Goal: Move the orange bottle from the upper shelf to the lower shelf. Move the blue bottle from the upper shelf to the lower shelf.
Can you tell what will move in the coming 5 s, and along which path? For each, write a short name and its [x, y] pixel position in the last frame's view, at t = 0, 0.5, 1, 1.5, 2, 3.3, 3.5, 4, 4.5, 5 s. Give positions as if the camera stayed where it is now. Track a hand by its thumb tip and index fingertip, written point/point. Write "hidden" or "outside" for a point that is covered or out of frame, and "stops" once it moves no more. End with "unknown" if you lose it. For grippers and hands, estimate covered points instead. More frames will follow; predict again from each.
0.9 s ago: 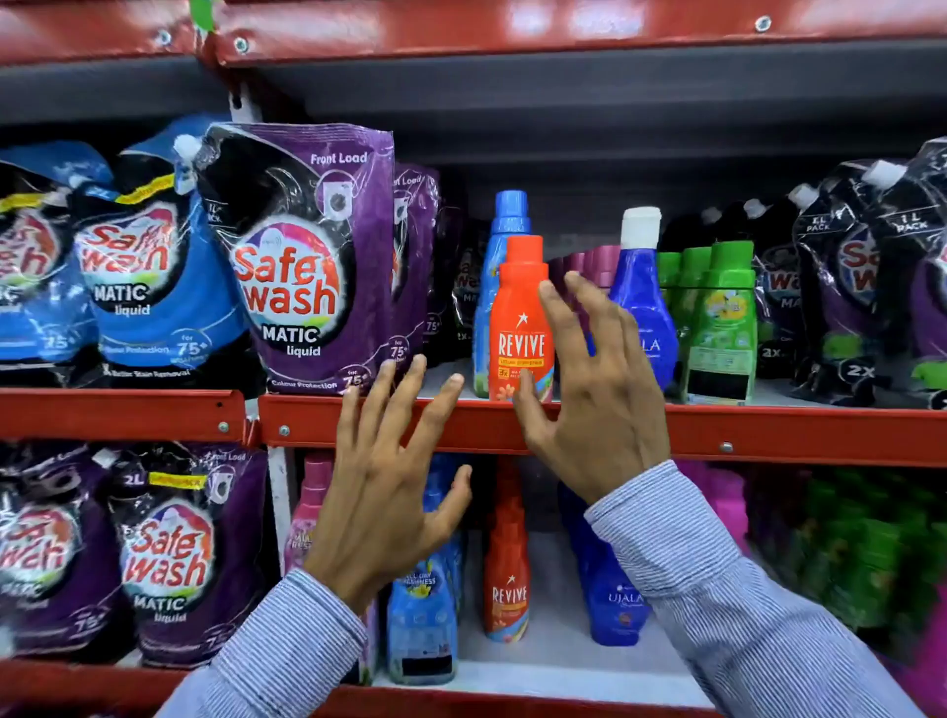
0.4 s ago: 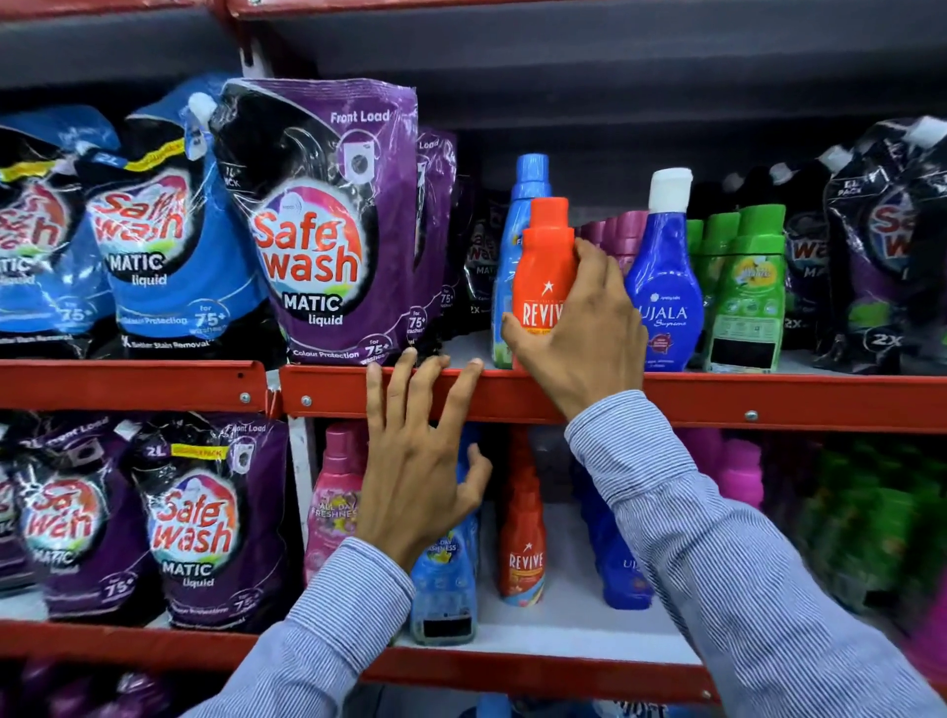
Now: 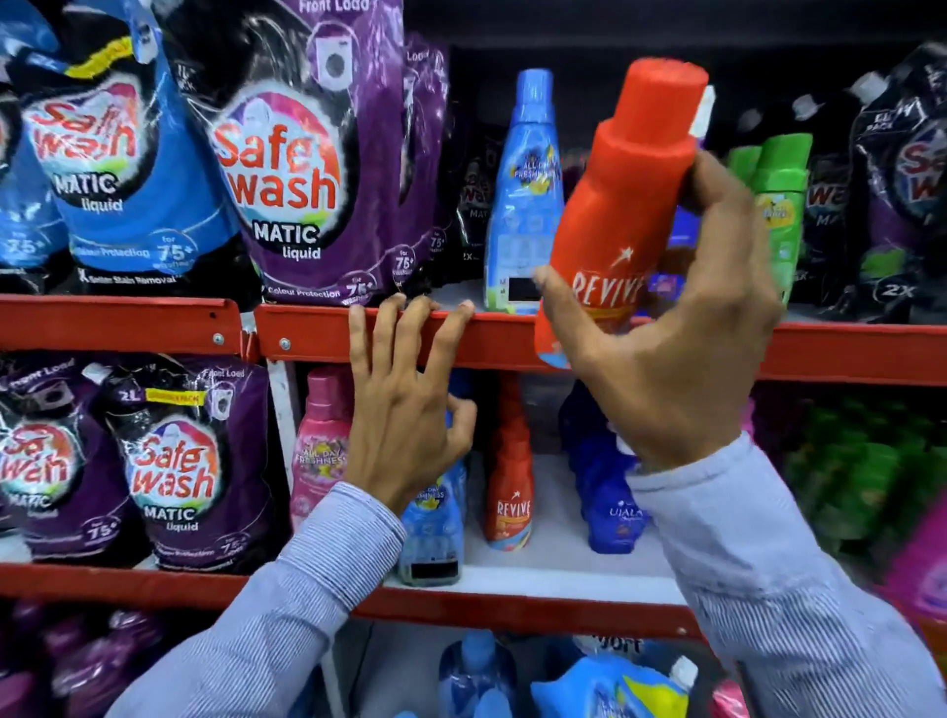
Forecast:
orange Revive bottle: [618, 215] [537, 515] [518, 520] [518, 533] stops
blue Ujala bottle with white cap: [684, 237] [684, 237] [684, 237] [684, 237] [684, 237] [760, 346] [701, 457] [638, 511] [633, 524] [636, 523]
left hand: [451, 399]/[455, 301] [451, 400]/[454, 301] [445, 400]/[452, 300] [447, 400]/[451, 299] [542, 395]/[548, 288] [560, 396]/[574, 297] [557, 394]/[574, 297] [559, 391]/[572, 297] [569, 405]/[574, 297] [749, 644]/[750, 527]
right hand: [557, 256]/[682, 170] [502, 540]/[556, 476] [489, 540]/[539, 492] [504, 512]/[568, 452] [618, 323]/[693, 235] [687, 398]/[823, 310] [646, 486]/[755, 414] [599, 549]/[664, 485] [597, 558]/[663, 496] [773, 584]/[840, 533]

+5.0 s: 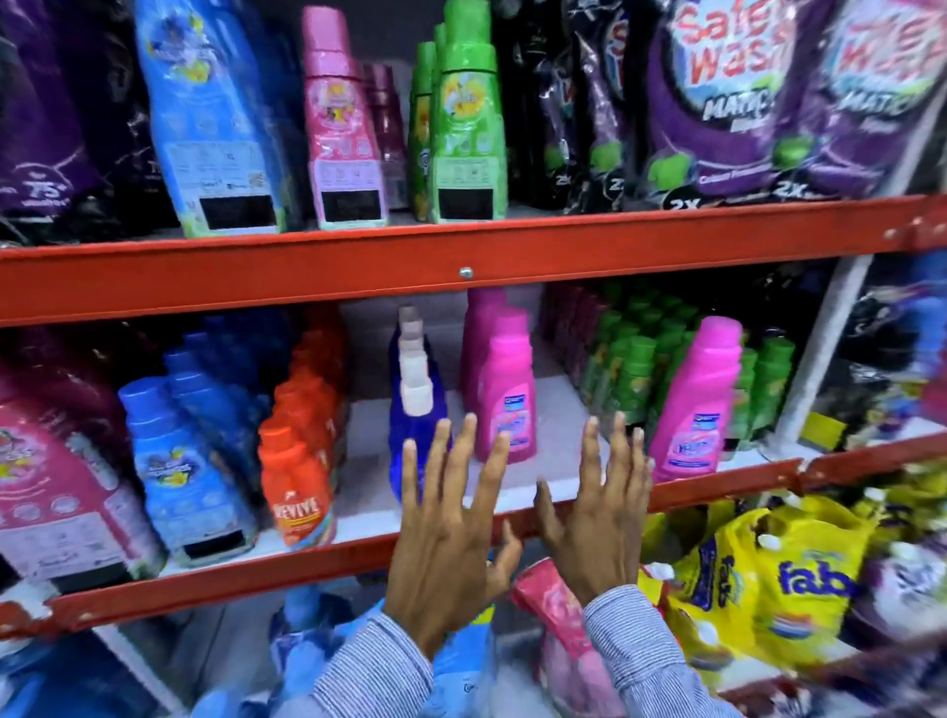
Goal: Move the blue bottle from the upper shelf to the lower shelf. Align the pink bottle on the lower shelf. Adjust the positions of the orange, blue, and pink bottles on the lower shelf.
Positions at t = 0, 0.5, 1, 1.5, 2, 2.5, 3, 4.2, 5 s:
pink Vanish bottle: [697, 401] [698, 399] [630, 401] [533, 406] [539, 415] stops
left hand: [506, 541]/[501, 434] [534, 592]/[531, 496] [504, 598]/[516, 505] [475, 619]/[486, 520] [467, 597]/[469, 525] [291, 556]/[284, 525] [292, 531]/[275, 490] [408, 504]/[398, 476] [516, 486]/[503, 459]
right hand: [542, 480]/[594, 423] [645, 447]/[740, 408] [587, 453]/[672, 402] [500, 465]/[570, 401] [514, 467]/[595, 416] [359, 520]/[355, 480] [328, 520]/[321, 498] [470, 479]/[464, 456] [571, 470]/[566, 450]

